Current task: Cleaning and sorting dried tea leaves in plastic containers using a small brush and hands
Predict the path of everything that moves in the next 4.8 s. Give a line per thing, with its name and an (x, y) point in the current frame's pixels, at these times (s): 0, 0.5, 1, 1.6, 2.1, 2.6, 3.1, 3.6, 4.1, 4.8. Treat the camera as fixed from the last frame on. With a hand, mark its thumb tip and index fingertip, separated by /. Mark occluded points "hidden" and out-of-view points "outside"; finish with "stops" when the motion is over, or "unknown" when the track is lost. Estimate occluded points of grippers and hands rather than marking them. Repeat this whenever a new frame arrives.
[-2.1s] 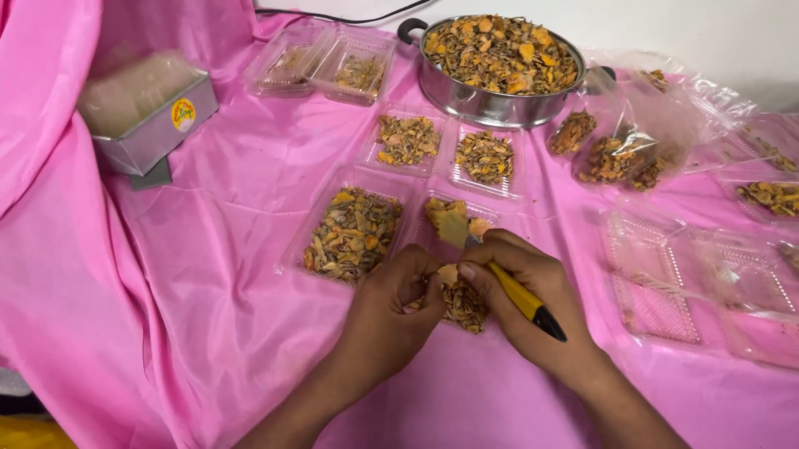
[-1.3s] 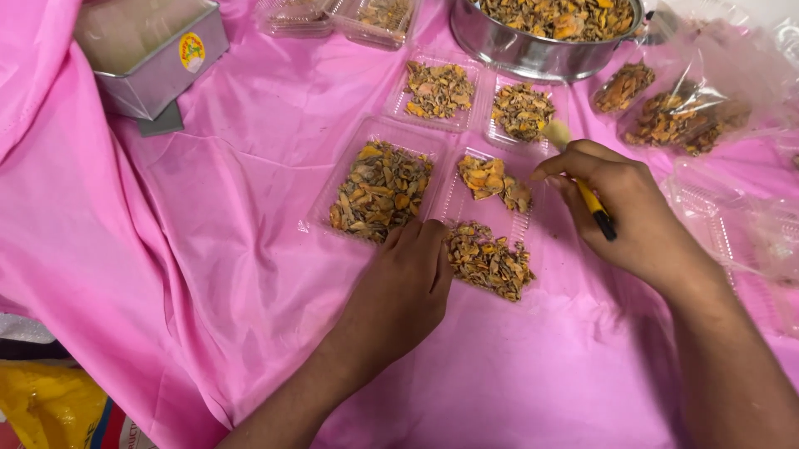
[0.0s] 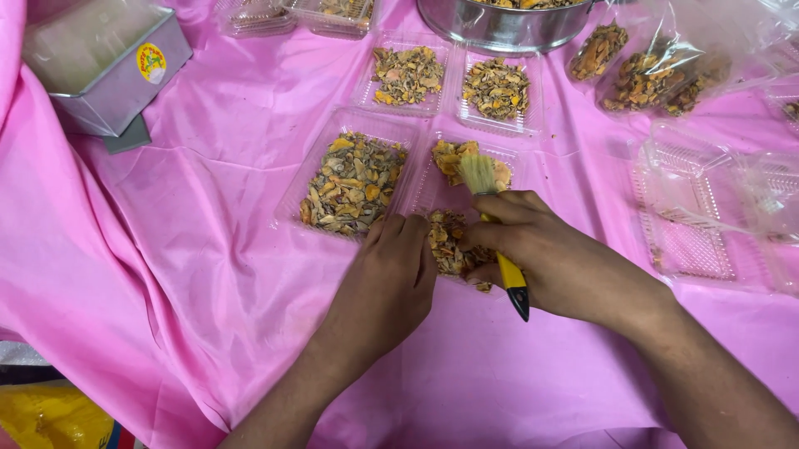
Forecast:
small brush with yellow and black handle: (499, 239) (483, 245) (502, 242) (505, 246) (510, 251) (586, 249) (582, 260) (530, 247) (574, 270) (560, 243)
tan dried leaf piece: hidden hidden (454, 251) (464, 254) (472, 260) (447, 245) (442, 240) (474, 250) (451, 241) (446, 225)
left hand: (421, 248)/(424, 258) (429, 250)/(432, 260) (432, 248)/(429, 265) (452, 257)/(453, 268) (445, 274)/(448, 282) (431, 257)/(427, 268) (434, 263)/(433, 267) (458, 253)/(455, 272) (441, 250)/(441, 266) (432, 233)/(428, 252)
right hand: (463, 282)/(473, 266) (450, 275)/(463, 268) (468, 257)/(475, 264) (472, 267)/(461, 243) (488, 267)/(471, 262) (576, 222)/(534, 220) (579, 235)/(526, 240) (502, 251)/(494, 239) (546, 270)/(524, 242) (537, 242)/(507, 213)

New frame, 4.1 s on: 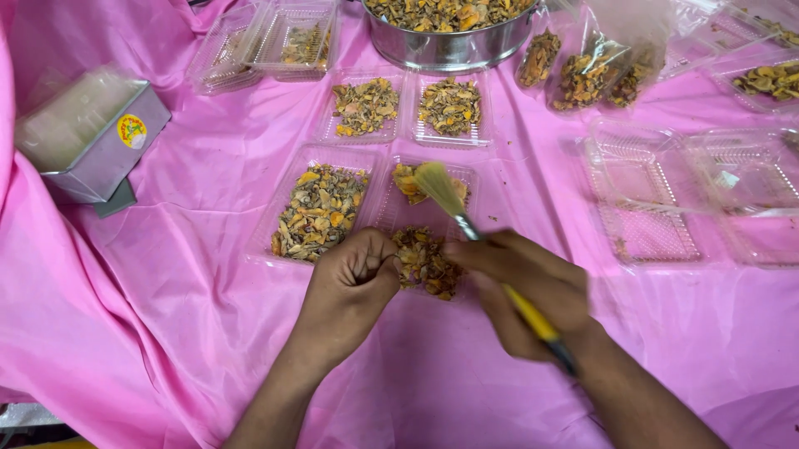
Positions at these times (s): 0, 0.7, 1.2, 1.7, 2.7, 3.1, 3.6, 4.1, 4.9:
small brush with yellow and black handle: (497, 268) (485, 244) (464, 191) (481, 205) (444, 232) (441, 245) (455, 264) (428, 240) (509, 250)
tan dried leaf piece: (402, 254) (393, 240) (427, 197) hidden hidden hidden hidden hidden hidden
left hand: (395, 264)/(394, 279) (383, 249)/(378, 267) (387, 247)/(389, 244) (370, 264)/(371, 278) (383, 279)/(387, 267) (385, 284)/(385, 284) (404, 290)/(397, 250) (387, 291)/(383, 252) (374, 257)/(371, 272)
right hand: (474, 271)/(447, 248) (463, 246)/(436, 223) (443, 196)/(443, 199) (482, 233)/(433, 222) (421, 243)/(399, 232) (422, 250)/(410, 237) (424, 268)/(427, 270) (399, 245)/(382, 236) (478, 250)/(461, 242)

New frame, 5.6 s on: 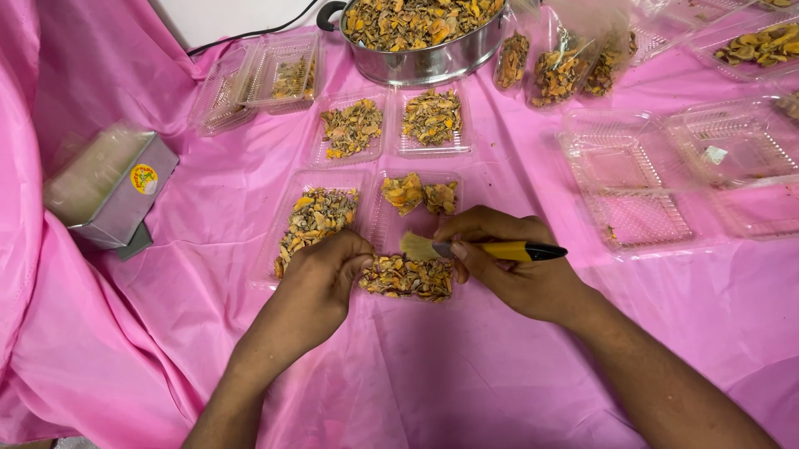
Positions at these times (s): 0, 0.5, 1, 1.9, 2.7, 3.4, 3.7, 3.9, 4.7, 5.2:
small brush with yellow and black handle: (482, 249) (480, 302) (431, 259) (463, 274) (505, 256) (449, 231) (421, 174) (418, 187) (426, 237) (391, 243)
small yellow-orange dried leaf piece: hidden (383, 252) (397, 261) (419, 271) (440, 232) (372, 176) (389, 189) (390, 199) hidden hidden
left hand: (369, 258)/(371, 270) (377, 252)/(376, 271) (389, 255)/(392, 272) (415, 282)/(418, 287) (433, 246)/(427, 262) (365, 186)/(376, 194) (384, 195)/(394, 197) (385, 206)/(394, 205) (380, 228)/(383, 240) (353, 239)/(360, 241)
right hand: (455, 243)/(435, 230) (468, 293)/(447, 268) (414, 276)/(397, 246) (442, 281)/(435, 283) (483, 250)/(471, 218) (428, 231)/(403, 213) (399, 179)/(381, 180) (390, 196)/(386, 200) (442, 264)/(387, 259) (377, 294)/(380, 285)

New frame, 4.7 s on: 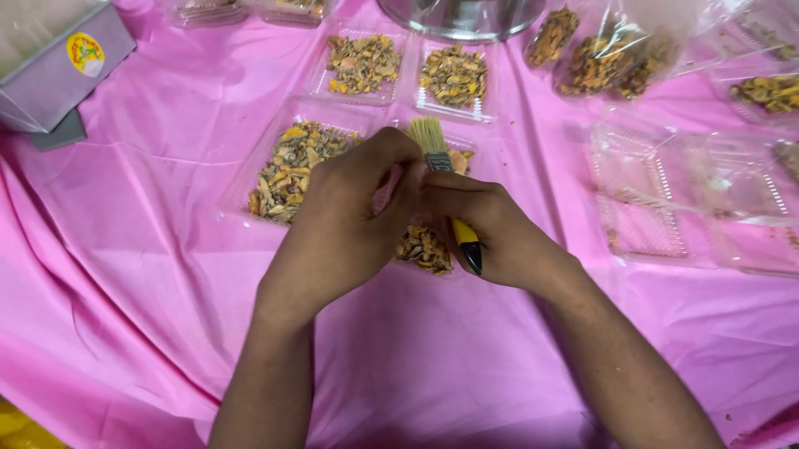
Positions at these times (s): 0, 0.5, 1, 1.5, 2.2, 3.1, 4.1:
small brush with yellow and black handle: (449, 200) (405, 199) (404, 203) (468, 180) (480, 186) (507, 187) (503, 234)
thin brown dried leaf piece: hidden hidden hidden (403, 185) (409, 187) (398, 184) (383, 176)
left hand: (413, 176)/(415, 190) (365, 184)/(375, 187) (356, 176)/(364, 180) (377, 184)/(387, 190) (418, 198)/(426, 209) (391, 201)/(383, 208) (375, 186)/(368, 200)
right hand: (457, 234)/(401, 216) (378, 253)/(383, 244) (369, 255)/(361, 245) (420, 193)/(409, 182) (426, 197)/(420, 178) (496, 196)/(466, 135) (485, 220)/(458, 207)

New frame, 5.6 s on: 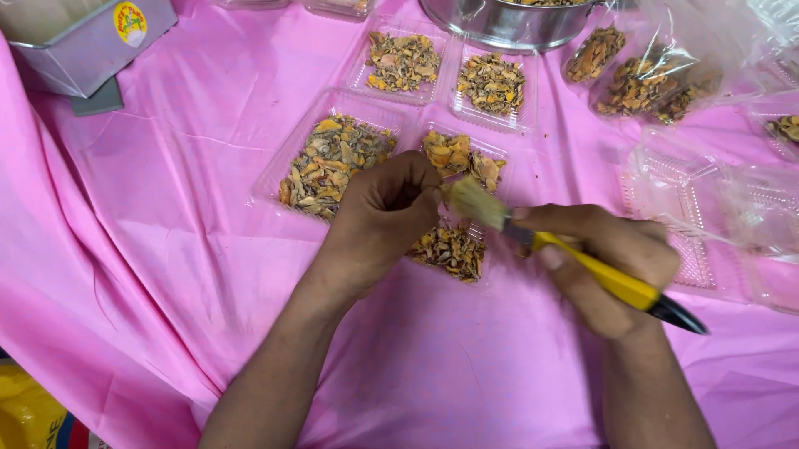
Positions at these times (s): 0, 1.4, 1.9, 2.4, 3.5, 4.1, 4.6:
small brush with yellow and black handle: (574, 258) (467, 195) (434, 243) (502, 194) (540, 215) (500, 201) (586, 215)
thin orange dried sliver: hidden hidden hidden (445, 199) (424, 192) (435, 207) (436, 191)
left hand: (432, 201)/(420, 214) (394, 169)/(395, 178) (390, 171)/(395, 177) (435, 205)/(449, 198) (413, 198)/(399, 208) (429, 205)/(419, 222) (420, 201)/(427, 209)
right hand: (544, 246)/(527, 217) (460, 214)/(416, 207) (402, 249)/(405, 255) (456, 204)/(456, 198) (521, 208)/(495, 189) (459, 206)/(450, 189) (552, 193)/(545, 133)

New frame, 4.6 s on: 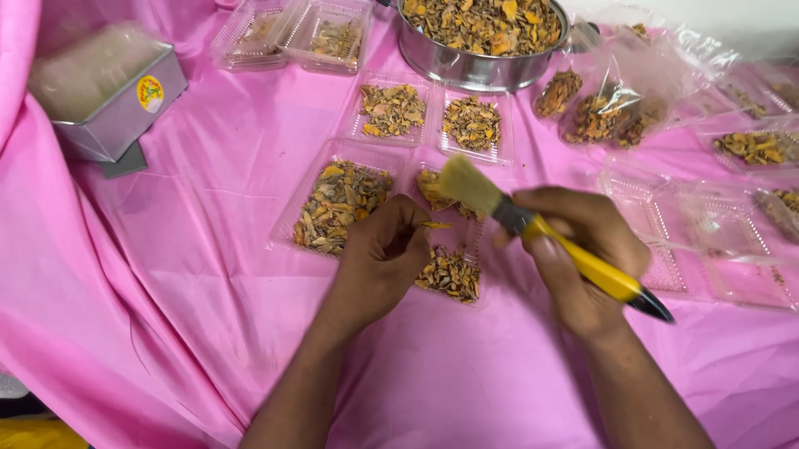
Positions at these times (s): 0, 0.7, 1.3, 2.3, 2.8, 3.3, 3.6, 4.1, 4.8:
small brush with yellow and black handle: (556, 241) (469, 233) (613, 258) (533, 287) (470, 232) (468, 235) (472, 224) (530, 210) (548, 285)
tiny yellowish dried leaf piece: hidden hidden hidden hidden hidden hidden hidden (472, 219) (432, 215)
left hand: (423, 234)/(430, 241) (421, 231)/(427, 244) (324, 261)/(331, 260) outside (335, 435)/(344, 438) (365, 384)/(378, 388) (430, 246)/(442, 247) (457, 222)/(467, 230) (420, 223)/(411, 235)
right hand: (528, 226)/(519, 179) (439, 239)/(426, 218) (590, 245)/(567, 235) (517, 283)/(478, 275) (439, 265)/(424, 257) (444, 272)/(451, 273) (445, 245)/(468, 258) (481, 221)/(478, 209) (526, 281)/(516, 247)

